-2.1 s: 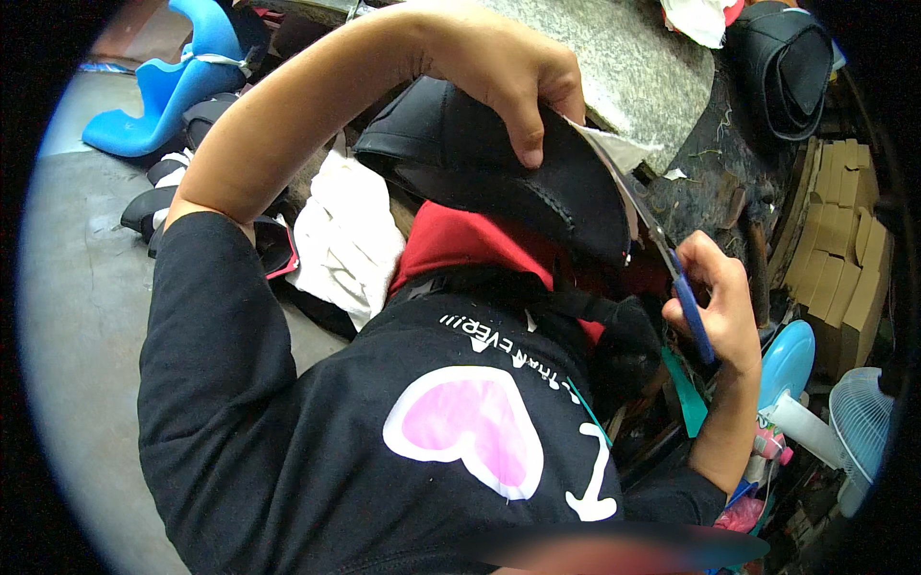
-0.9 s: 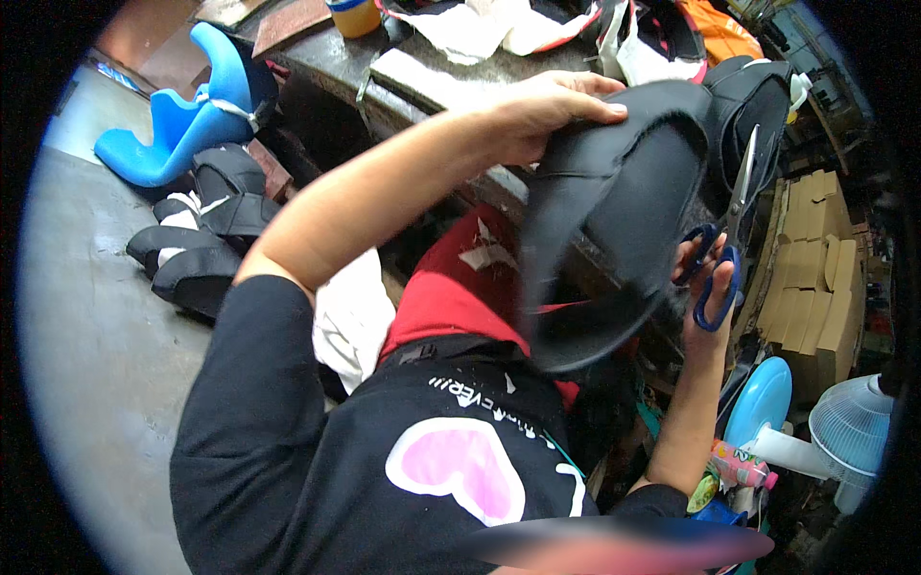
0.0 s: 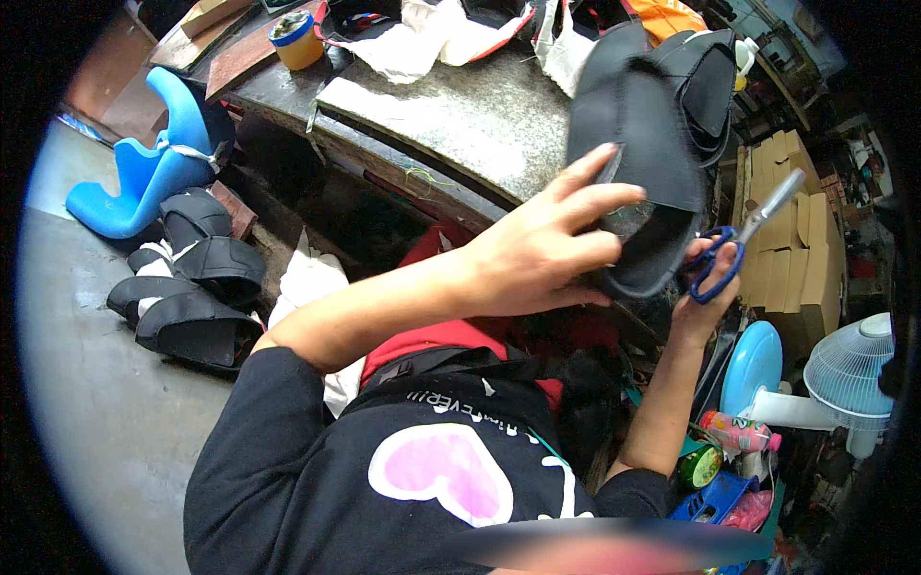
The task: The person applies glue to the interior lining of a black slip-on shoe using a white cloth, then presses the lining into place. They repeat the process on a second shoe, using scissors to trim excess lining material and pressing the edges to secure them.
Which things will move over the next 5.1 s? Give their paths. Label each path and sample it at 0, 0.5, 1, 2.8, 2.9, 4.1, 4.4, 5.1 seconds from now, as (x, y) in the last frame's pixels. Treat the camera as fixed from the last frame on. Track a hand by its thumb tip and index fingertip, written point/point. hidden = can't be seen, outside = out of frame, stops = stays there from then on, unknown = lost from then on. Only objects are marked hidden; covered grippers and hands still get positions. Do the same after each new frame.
black shoe upper: (633, 161) (705, 102) (680, 115) stops
black shoe upper with red and white lining: (576, 40) (576, 40) (576, 40) (540, 189) (538, 185) stops
left hand: (591, 291)/(593, 253) (672, 166)/(682, 139) (650, 138)/(657, 99) (557, 173)/(568, 160) (555, 183)/(566, 169) (551, 206)/(573, 188) (553, 203)/(573, 187) (571, 174)/(588, 150)
right hand: (733, 243)/(713, 240) (713, 234)/(709, 240) (709, 233)/(708, 239) (588, 168)/(619, 134) (591, 174)/(625, 136) (587, 159)/(588, 153) (587, 161)/(589, 155) (600, 184)/(597, 171)

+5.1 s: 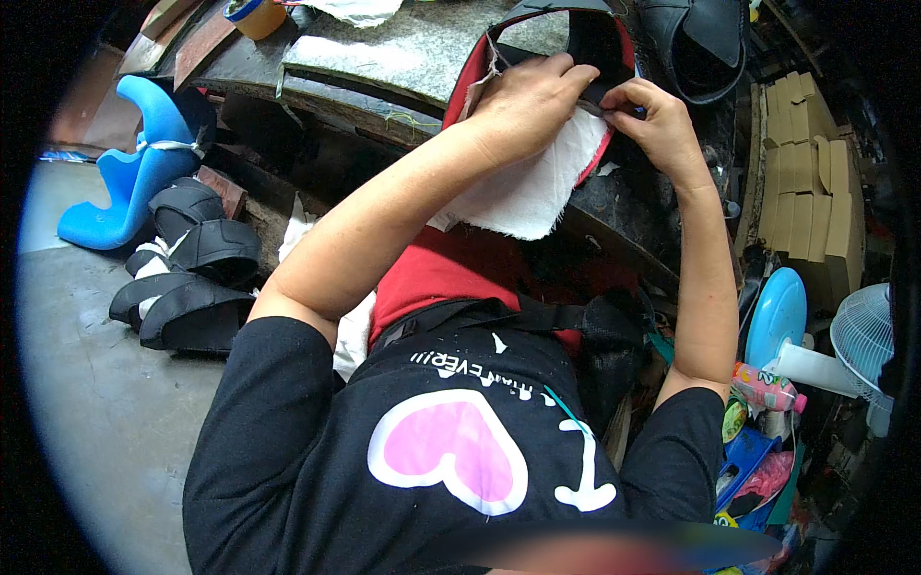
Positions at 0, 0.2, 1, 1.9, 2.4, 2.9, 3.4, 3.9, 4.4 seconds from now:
black shoe upper with red and white lining: (540, 112) (537, 113) (538, 118) (589, 64) (582, 53) (580, 49) (578, 56) (570, 59) (566, 56)
left hand: (574, 103)/(590, 76) (570, 114)/(576, 103) (554, 63)/(571, 52) (496, 85)/(541, 44) (528, 77)/(537, 54) (533, 82)/(523, 73) (528, 68)/(512, 57) (523, 72)/(512, 62) (539, 118)/(543, 84)
right hand: (608, 114)/(603, 99) (617, 132)/(610, 116) (596, 133)/(593, 115) (663, 34)/outside (595, 100)/(581, 76) (592, 108)/(571, 83) (576, 110)/(564, 81) (551, 99)/(552, 90) (548, 115)/(544, 99)

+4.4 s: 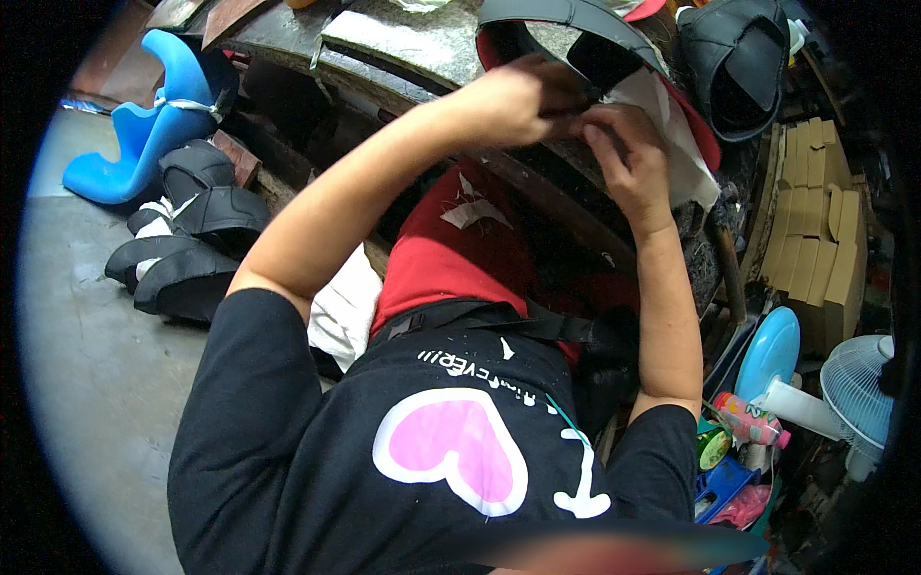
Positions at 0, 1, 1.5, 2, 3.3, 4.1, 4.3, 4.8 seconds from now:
black shoe upper with red and white lining: (612, 75) (631, 88) (639, 88) (643, 90) (635, 103) (622, 128) (582, 121) (587, 124)
cobbler's hammer: (725, 259) (724, 243) (694, 141) (660, 168) (686, 120) (673, 118) (676, 128) (708, 117)
left hand: (576, 131)/(583, 98) (524, 85)/(544, 82) (561, 136)/(560, 140) (551, 128)/(564, 128) (577, 161)/(603, 144) (572, 95)/(574, 88) (516, 88)/(530, 88) (601, 126)/(640, 77)
right hand: (586, 129)/(585, 113) (718, 250)/(737, 239) (685, 154)/(702, 121) (667, 183)/(676, 158) (696, 138)/(697, 122) (680, 142)/(687, 119) (683, 151)/(686, 128) (715, 150)/(722, 121)

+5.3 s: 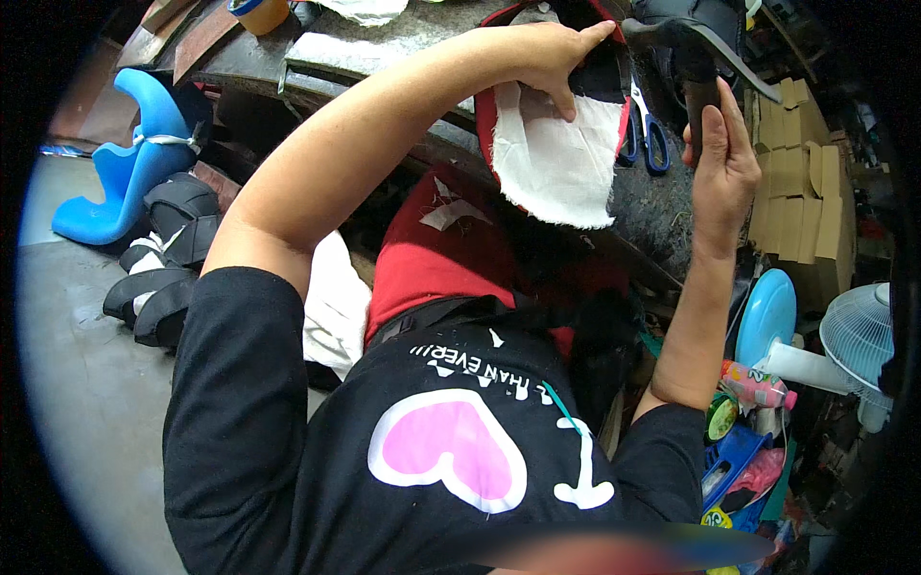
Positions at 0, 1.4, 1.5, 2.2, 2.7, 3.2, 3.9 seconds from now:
black shoe upper with red and white lining: (554, 115) (541, 108) (542, 107) (534, 118) (545, 126) (519, 189) (432, 184)
cobbler's hammer: (699, 79) (707, 173) (707, 176) (709, 203) (709, 203) hidden hidden
left hand: (562, 114)/(607, 27) (558, 136)/(582, 93) (561, 133)/(584, 94) (457, 179)/(510, 158) (495, 138)/(558, 137) (516, 73)/(540, 35) (423, 98)/(434, 69)
right hand: (690, 109)/(698, 83) (703, 174)/(717, 151) (662, 145)/(679, 103) (577, 212)/(574, 154) (605, 182)/(595, 163) (643, 106)/(639, 94) (656, 166)/(647, 155)

